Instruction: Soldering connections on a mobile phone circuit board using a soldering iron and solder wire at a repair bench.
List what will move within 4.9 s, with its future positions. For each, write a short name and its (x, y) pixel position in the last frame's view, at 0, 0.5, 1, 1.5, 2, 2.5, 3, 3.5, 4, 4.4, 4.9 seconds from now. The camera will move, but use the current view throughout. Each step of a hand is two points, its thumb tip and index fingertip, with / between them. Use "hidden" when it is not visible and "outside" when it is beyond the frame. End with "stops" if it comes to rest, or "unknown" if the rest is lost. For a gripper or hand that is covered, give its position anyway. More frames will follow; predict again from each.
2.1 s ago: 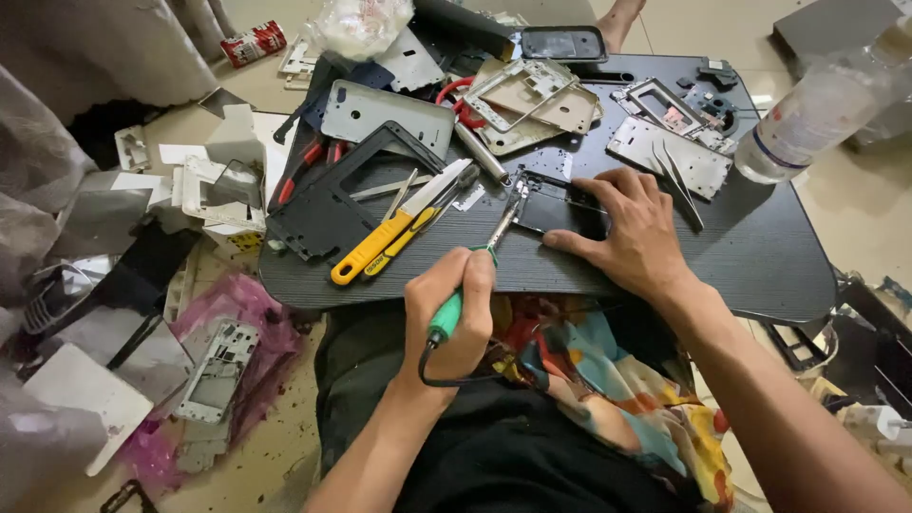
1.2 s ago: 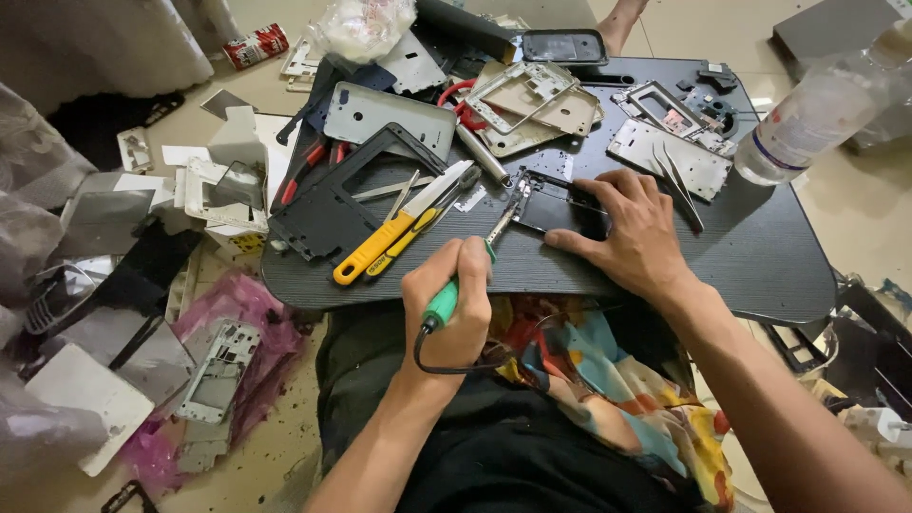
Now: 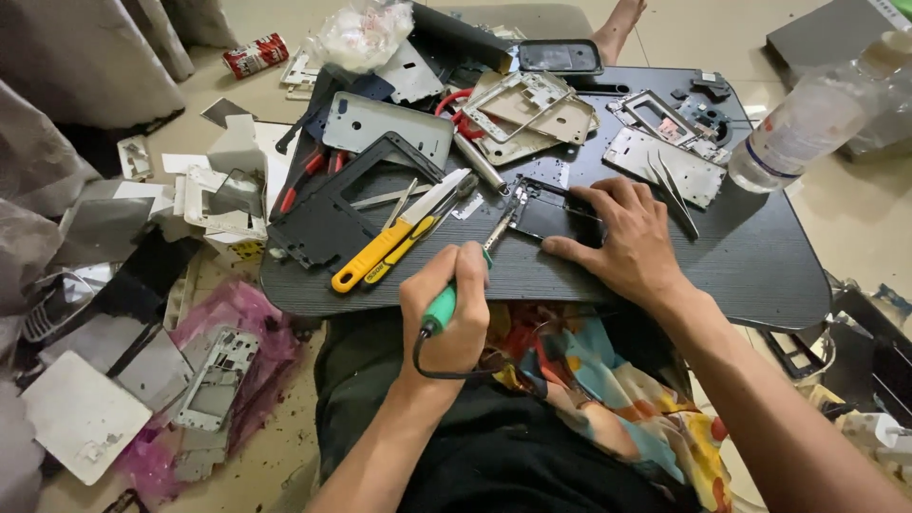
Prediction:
green-handled soldering iron: (470, 268) (454, 256) (490, 276) (473, 273) (473, 268) (478, 263) (477, 270) stops
left hand: (468, 232)/(481, 296) (443, 220)/(463, 276) (506, 257)/(499, 314) (478, 243)/(477, 302) stops

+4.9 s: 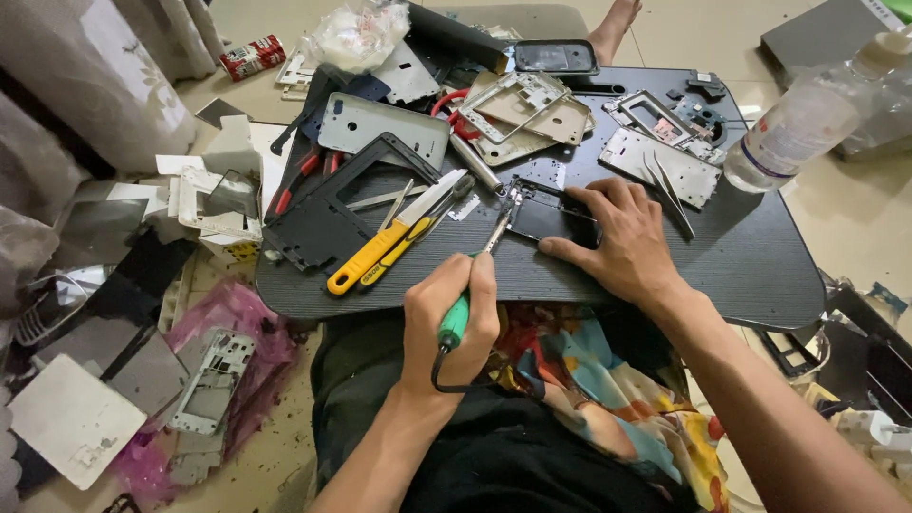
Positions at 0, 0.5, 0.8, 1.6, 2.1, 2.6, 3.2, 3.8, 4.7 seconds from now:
green-handled soldering iron: (475, 274) (473, 271) (473, 271) (463, 274) (469, 265) (473, 270) (464, 263) (465, 263) (448, 262)
left hand: (477, 240)/(475, 308) (474, 239)/(475, 306) (477, 239)/(469, 306) (470, 243)/(462, 308) (469, 235)/(474, 300) (476, 233)/(471, 306) (463, 233)/(478, 290) (467, 228)/(477, 289) (444, 227)/(467, 277)

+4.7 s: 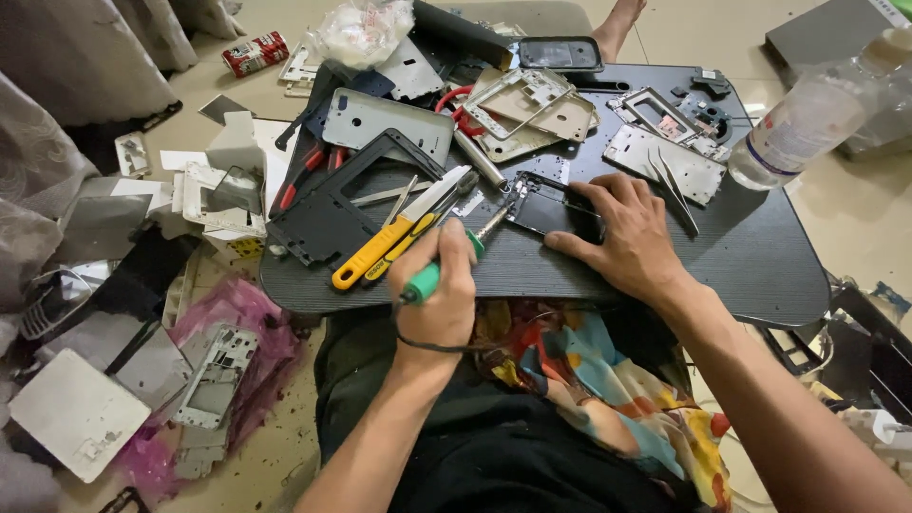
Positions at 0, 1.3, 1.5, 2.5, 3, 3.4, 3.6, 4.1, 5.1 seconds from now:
green-handled soldering iron: (453, 255) (485, 255) (486, 260) (475, 268) (480, 270) (478, 273) (482, 279) (497, 279) (500, 272)
left hand: (449, 220)/(471, 271) (488, 222)/(488, 283) (494, 227)/(493, 286) (488, 234)/(480, 292) (497, 241)/(487, 302) (500, 249)/(483, 305) (507, 259)/(489, 317) (528, 263)/(506, 313) (526, 253)/(512, 310)
right hand: (546, 237)/(572, 185) (545, 238)/(571, 184) (545, 238)/(570, 185) (545, 237)/(572, 184) (545, 237)/(572, 184) (548, 240)/(570, 186) (551, 236)/(562, 185) (525, 232)/(563, 180) (525, 228)/(565, 178)

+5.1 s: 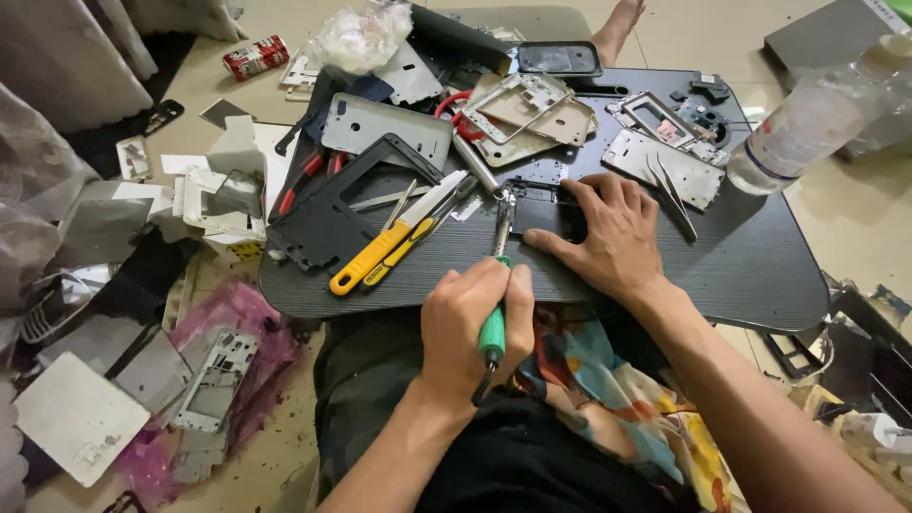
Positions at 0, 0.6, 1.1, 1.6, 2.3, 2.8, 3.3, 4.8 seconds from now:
left hand: (524, 260)/(511, 317) (522, 268)/(511, 319) (520, 268)/(508, 322) (522, 268)/(505, 320) (522, 266)/(505, 323) (518, 262)/(507, 319) (516, 259)/(503, 321) (494, 234)/(484, 309)

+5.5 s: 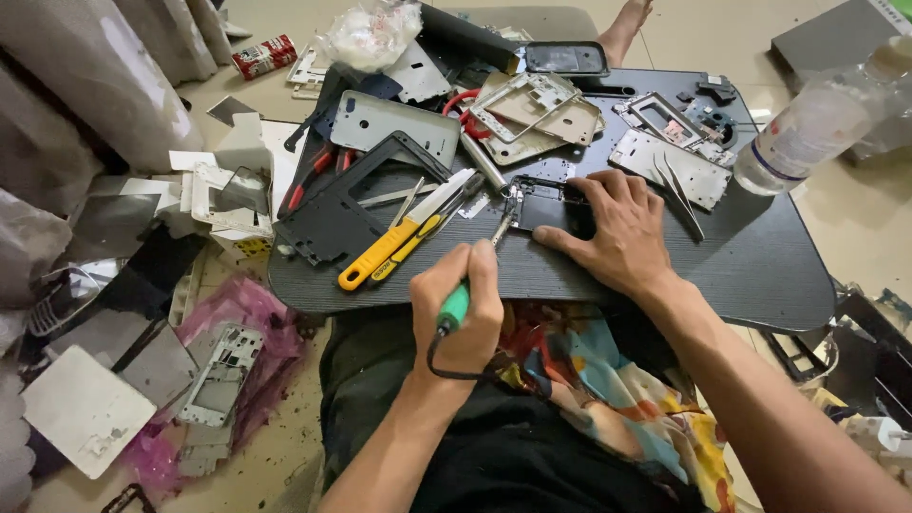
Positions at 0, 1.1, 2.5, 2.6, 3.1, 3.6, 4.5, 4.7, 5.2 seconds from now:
green-handled soldering iron: (477, 262) (478, 263) (470, 254) (467, 251) (487, 257) (499, 267) (498, 273) (496, 269) (486, 263)
left hand: (479, 233)/(483, 300) (480, 226)/(487, 294) (467, 224)/(484, 283) (463, 220)/(480, 277) (489, 223)/(496, 290) (513, 238)/(510, 299) (525, 260)/(506, 314) (528, 255)/(515, 306) (502, 262)/(485, 258)
right hand: (533, 232)/(570, 184) (533, 232)/(573, 184) (535, 232)/(573, 183) (535, 232)/(573, 182) (533, 231)/(572, 183) (533, 229)/(572, 183) (533, 232)/(572, 184) (534, 231)/(572, 182) (555, 234)/(601, 177)

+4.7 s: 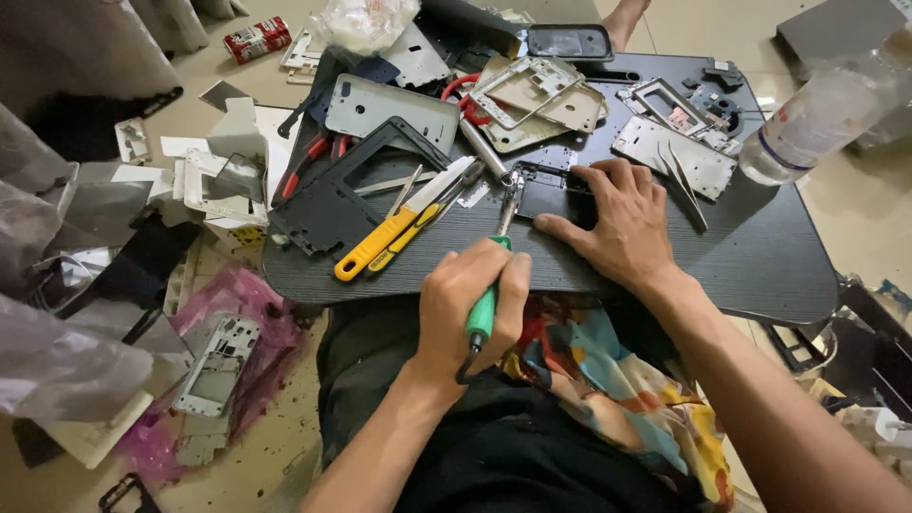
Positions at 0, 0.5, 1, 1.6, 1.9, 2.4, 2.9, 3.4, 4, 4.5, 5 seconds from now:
green-handled soldering iron: (494, 259) (484, 253) (502, 265) (498, 249) (499, 239) (505, 251) stops
left hand: (527, 245)/(514, 297) (500, 253)/(483, 248) (524, 298)/(529, 296) (527, 255)/(511, 283) (528, 235)/(511, 274) (536, 255)/(517, 286) (533, 261)/(520, 292) (527, 254)/(517, 290) stops
right hand: (533, 220)/(572, 170) (555, 223)/(602, 165) (553, 221)/(593, 171) stops

